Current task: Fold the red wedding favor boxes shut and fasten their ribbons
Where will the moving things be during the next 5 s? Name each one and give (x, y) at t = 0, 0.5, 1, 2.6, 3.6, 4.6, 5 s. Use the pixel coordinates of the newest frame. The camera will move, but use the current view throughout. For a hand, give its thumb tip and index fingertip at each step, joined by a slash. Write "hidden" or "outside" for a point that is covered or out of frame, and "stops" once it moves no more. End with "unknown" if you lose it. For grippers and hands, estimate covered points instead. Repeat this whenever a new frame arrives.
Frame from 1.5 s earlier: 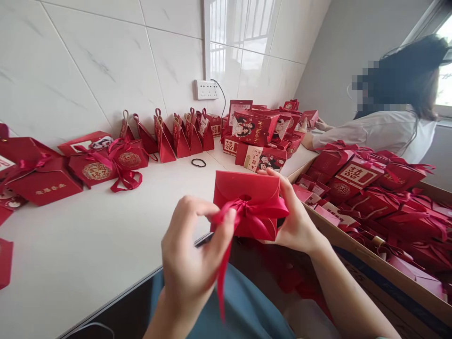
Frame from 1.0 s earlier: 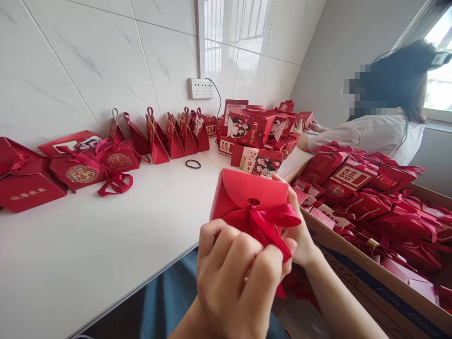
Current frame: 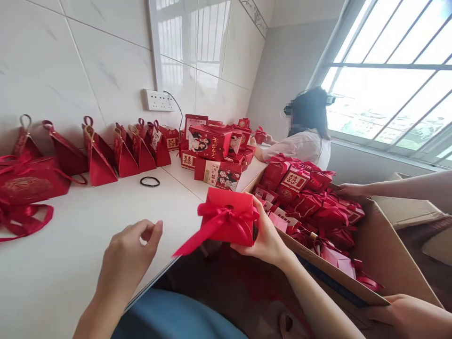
red favor box with red satin bow: (229, 218) (180, 221) (41, 262) outside stops
red favor box with couple card and gold loop: hidden hidden hidden (86, 223) (69, 261) (57, 268) (59, 268)
left hand: (160, 226)/(154, 242) (149, 247)/(155, 240) (57, 331)/(84, 311) (32, 251)/outside (26, 240)/(2, 241) (10, 250)/(1, 216) (12, 247)/(3, 216)
right hand: (229, 247)/(240, 194) (187, 236)/(196, 204) (62, 268)/(85, 219) (83, 195)/(77, 202) (46, 236)/(33, 229) (45, 236)/(19, 235) (40, 235)/(27, 242)

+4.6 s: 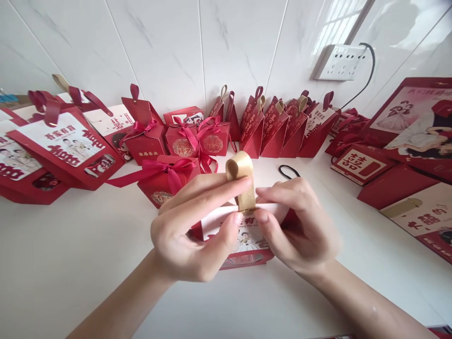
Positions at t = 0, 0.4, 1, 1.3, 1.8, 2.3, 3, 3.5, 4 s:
red favor box with red satin bow: (167, 183) (167, 183) (167, 183) (167, 183) (167, 183) (171, 191) hidden hidden hidden
red favor box with couple card and gold loop: (239, 235) (239, 236) (241, 237) (241, 231) (256, 170) stops
left hand: (233, 207)/(264, 177) (234, 203)/(261, 176) (235, 204)/(262, 174) (218, 211)/(206, 154) (129, 155)/(122, 152) (132, 195)/(144, 191) unknown
right hand: (256, 207)/(252, 201) (255, 205)/(251, 211) (256, 204)/(252, 212) (266, 204)/(276, 162) (270, 176)/(289, 152) (175, 210)/(188, 147) unknown

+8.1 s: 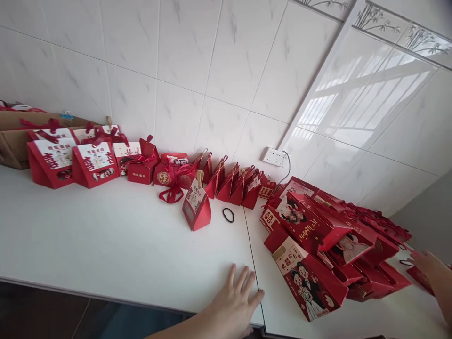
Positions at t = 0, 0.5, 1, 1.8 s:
red favor box with couple card and gold loop: (196, 205) (196, 205) (196, 210) (133, 259)
left hand: (258, 331)/(262, 291) (258, 314)/(262, 297) (188, 288)/(198, 270) (141, 187)/(138, 181)

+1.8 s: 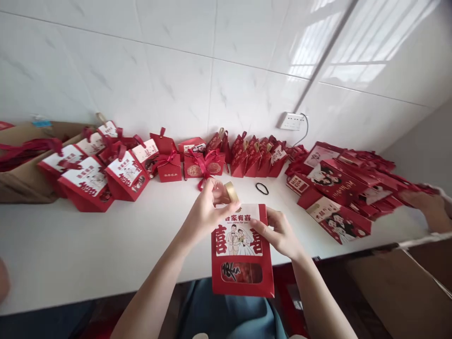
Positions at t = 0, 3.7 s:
red favor box with couple card and gold loop: (241, 250) (236, 213)
left hand: (240, 200)/(225, 193) (281, 291)/(285, 299)

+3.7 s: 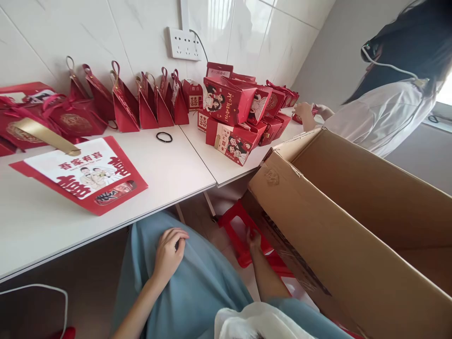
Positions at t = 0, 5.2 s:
left hand: (181, 236)/(189, 241) (271, 288)/(279, 275)

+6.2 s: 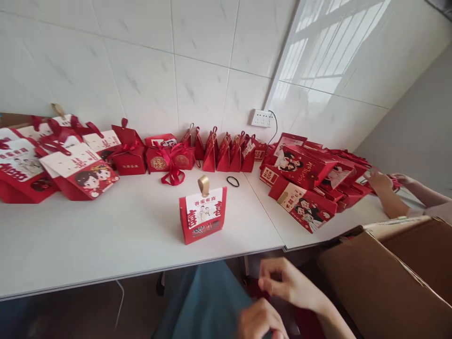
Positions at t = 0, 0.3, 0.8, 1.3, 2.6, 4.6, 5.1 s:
red favor box with couple card and gold loop: (203, 215) (203, 215) (239, 278) (249, 299) (259, 228) (281, 288) (311, 302)
left hand: (269, 323)/(277, 332) (187, 225)/(193, 222) (228, 224)/(236, 223) (241, 244)/(255, 242) (242, 237)/(223, 195) unknown
right hand: (254, 280)/(270, 292) (222, 203)/(228, 185) (242, 220)/(240, 222) (252, 244)/(250, 243) (287, 197)/(283, 203) (298, 218)/(292, 231) (328, 256)/(332, 259)

